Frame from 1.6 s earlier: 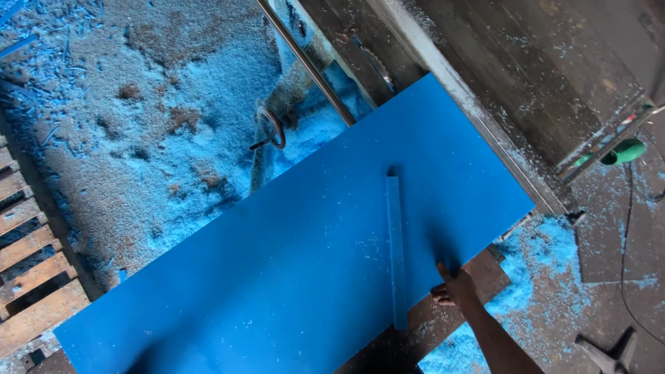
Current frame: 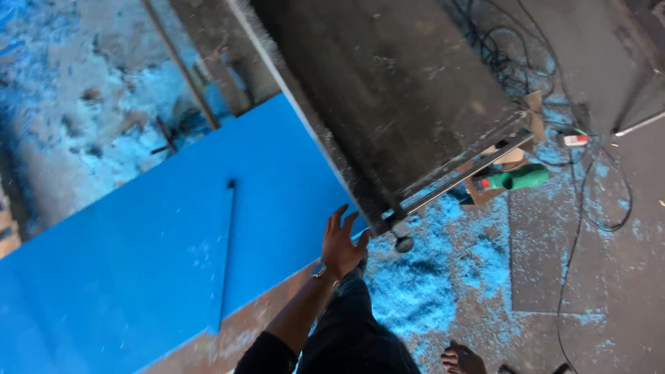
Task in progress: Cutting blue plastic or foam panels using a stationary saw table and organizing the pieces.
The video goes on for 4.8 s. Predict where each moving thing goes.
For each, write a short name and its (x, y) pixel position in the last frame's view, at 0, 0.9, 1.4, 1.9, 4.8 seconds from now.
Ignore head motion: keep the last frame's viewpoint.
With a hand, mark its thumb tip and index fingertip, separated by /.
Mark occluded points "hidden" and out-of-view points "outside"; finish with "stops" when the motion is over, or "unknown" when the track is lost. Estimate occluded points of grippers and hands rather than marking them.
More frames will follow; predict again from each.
green cordless blower: (516, 179) (501, 173) (489, 183) (499, 213) (519, 159)
left hand: (365, 235)/(356, 218) (445, 191)/(433, 170) (502, 202)/(490, 191) (446, 241)/(445, 234) unknown
right hand: (458, 340)/(449, 356) (496, 194)/(502, 181) (497, 203)/(492, 182) (514, 211)/(498, 211) (493, 155)/(492, 152)

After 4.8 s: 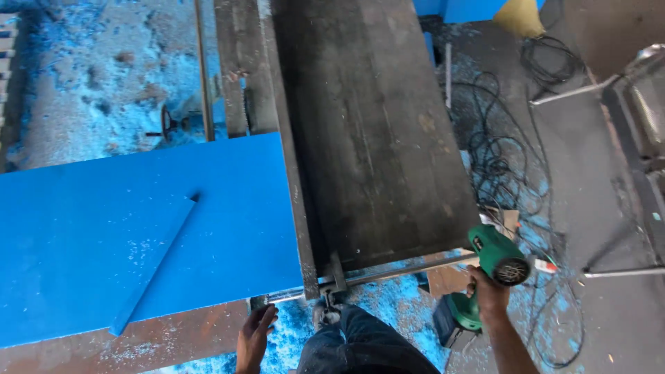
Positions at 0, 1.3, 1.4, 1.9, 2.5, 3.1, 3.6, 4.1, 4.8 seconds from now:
green cordless blower: (483, 283) (312, 145) (296, 131) (283, 36) (236, 125) (421, 226) (559, 369) (557, 334) (486, 301)
right hand: (461, 268)/(462, 264) (297, 151)/(298, 146) (285, 140)/(290, 134) (274, 51)/(283, 47) (230, 137)/(238, 133) (426, 278)/(418, 267) outside/(562, 352) (545, 362)/(560, 343) (496, 324)/(504, 304)

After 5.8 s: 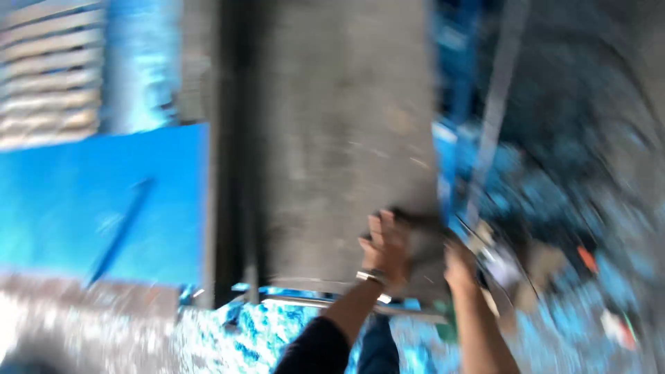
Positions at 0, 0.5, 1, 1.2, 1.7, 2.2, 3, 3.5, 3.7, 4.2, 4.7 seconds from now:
narrow blue push stick: (116, 235) (116, 235) (116, 235) (116, 235) (116, 235) (121, 211) (212, 320) (228, 342) (231, 339) stops
left hand: (400, 249)/(396, 218) (316, 326)/(313, 306) (214, 334)/(215, 325) (169, 339)/(173, 330) (108, 335)/(114, 321) (68, 285)/(75, 278) (110, 258)/(93, 219) (117, 254)/(100, 219) (120, 256)/(99, 219) stops
right hand: (443, 258)/(446, 250) (466, 199)/(465, 210) (316, 245)/(324, 241) (202, 287)/(210, 288) (113, 258)/(122, 269) (103, 236)/(108, 253) (174, 373)/outside outside outside outside outside

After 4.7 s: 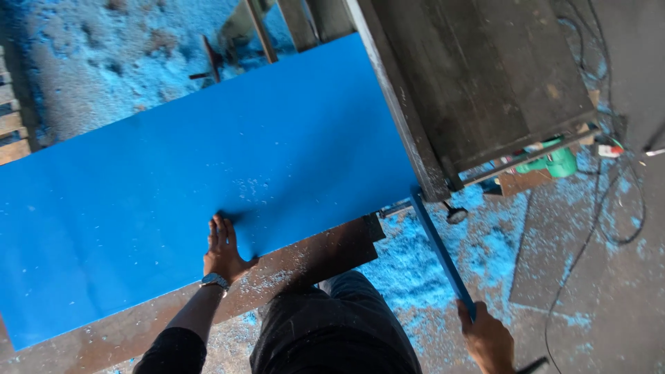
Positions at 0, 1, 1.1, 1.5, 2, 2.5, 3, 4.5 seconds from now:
large blue plastic panel: (203, 192) (193, 190) (192, 191) (190, 189) (189, 183) (190, 174) (188, 167) (162, 130)
narrow blue push stick: (444, 257) (442, 254) (443, 253) (441, 250) (439, 245) (437, 235) (435, 225) (395, 156)
rusty sliding saw table: (197, 306) (194, 304) (193, 305) (192, 303) (186, 297) (182, 293) (180, 287) (142, 227)
left hand: (259, 255)/(225, 220) (255, 252)/(223, 216) (255, 251)/(223, 216) (254, 250)/(221, 214) (253, 246)/(219, 210) (252, 242)/(217, 205) (250, 234)/(214, 197) (216, 181)/(176, 141)
right hand: (459, 308)/(473, 322) (456, 303)/(469, 308) (456, 302)/(469, 306) (455, 298)/(468, 303) (454, 296)/(469, 306) (453, 287)/(467, 300) (451, 275)/(464, 289) (411, 202)/(427, 214)

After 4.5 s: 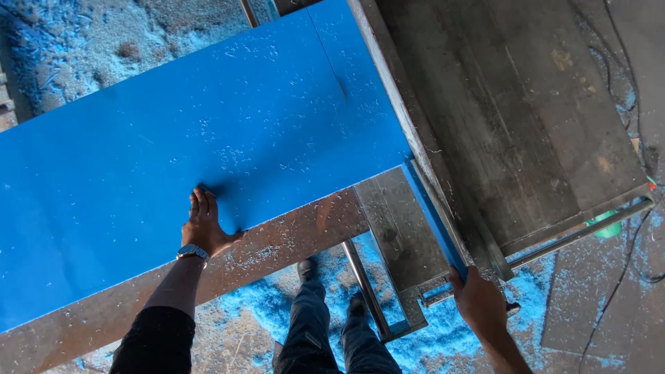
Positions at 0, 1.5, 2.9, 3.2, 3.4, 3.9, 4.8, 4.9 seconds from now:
large blue plastic panel: (187, 171) (139, 116) (110, 79) (114, 69) (114, 75) (98, 70) (104, 95) (98, 95)
narrow blue push stick: (435, 221) (387, 128) (212, 67) stops
blue rectangular plastic strip: hidden (308, 3) (319, 18) (332, 44) (329, 52) (290, 12) (256, 133) (256, 133)
rusty sliding saw table: (171, 291) (142, 229) (268, 164) (268, 164) (268, 164) (268, 164) (57, 210) (58, 221)
left hand: (244, 232)/(206, 192) (210, 177)/(174, 139) (207, 122)/(181, 64) (208, 122)/(178, 63) (209, 126)/(180, 67) (197, 112)/(174, 54) (150, 129)/(117, 105) (148, 140)/(116, 119)
right hand: (451, 273)/(467, 285) (401, 177)/(420, 189) (287, 18)/outside (294, 25)/outside (293, 13)/outside outside (236, 78)/(251, 69) (244, 97)/(259, 89)

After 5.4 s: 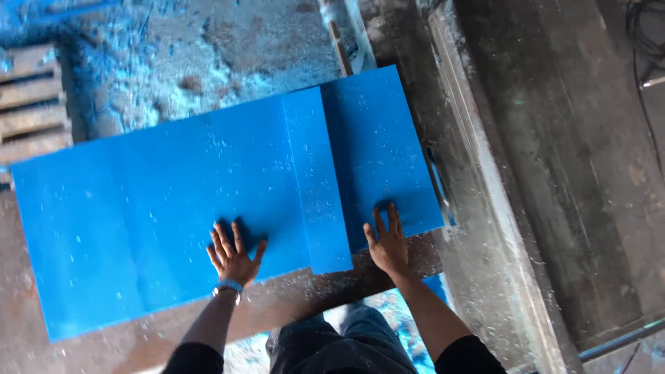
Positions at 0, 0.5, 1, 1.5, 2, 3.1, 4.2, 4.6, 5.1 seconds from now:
large blue plastic panel: (223, 203) (263, 251) (265, 279) (254, 303) (283, 291) (289, 300) (259, 305) (249, 313) (256, 299)
blue rectangular plastic strip: (318, 182) (331, 212) (341, 240) (386, 302) (578, 263) (545, 229) (558, 248) stops
rusty sliding saw table: (192, 324) (218, 373) outside outside outside stops
left hand: (266, 244)/(235, 223) (287, 288)/(256, 269) (296, 319)/(264, 301) (295, 346)/(263, 327) (324, 346)/(289, 339) (347, 343)/(308, 340) (251, 357)/(208, 342) (243, 363)/(200, 347) (153, 350)/(116, 346)
right hand: (366, 227)/(375, 211) (330, 300)/(357, 262) (339, 324)/(364, 287) outside/(444, 354) (611, 347)/(646, 326) (565, 287)/(588, 265) (433, 339)/(464, 329) (431, 348)/(468, 338) (426, 338)/(430, 349)

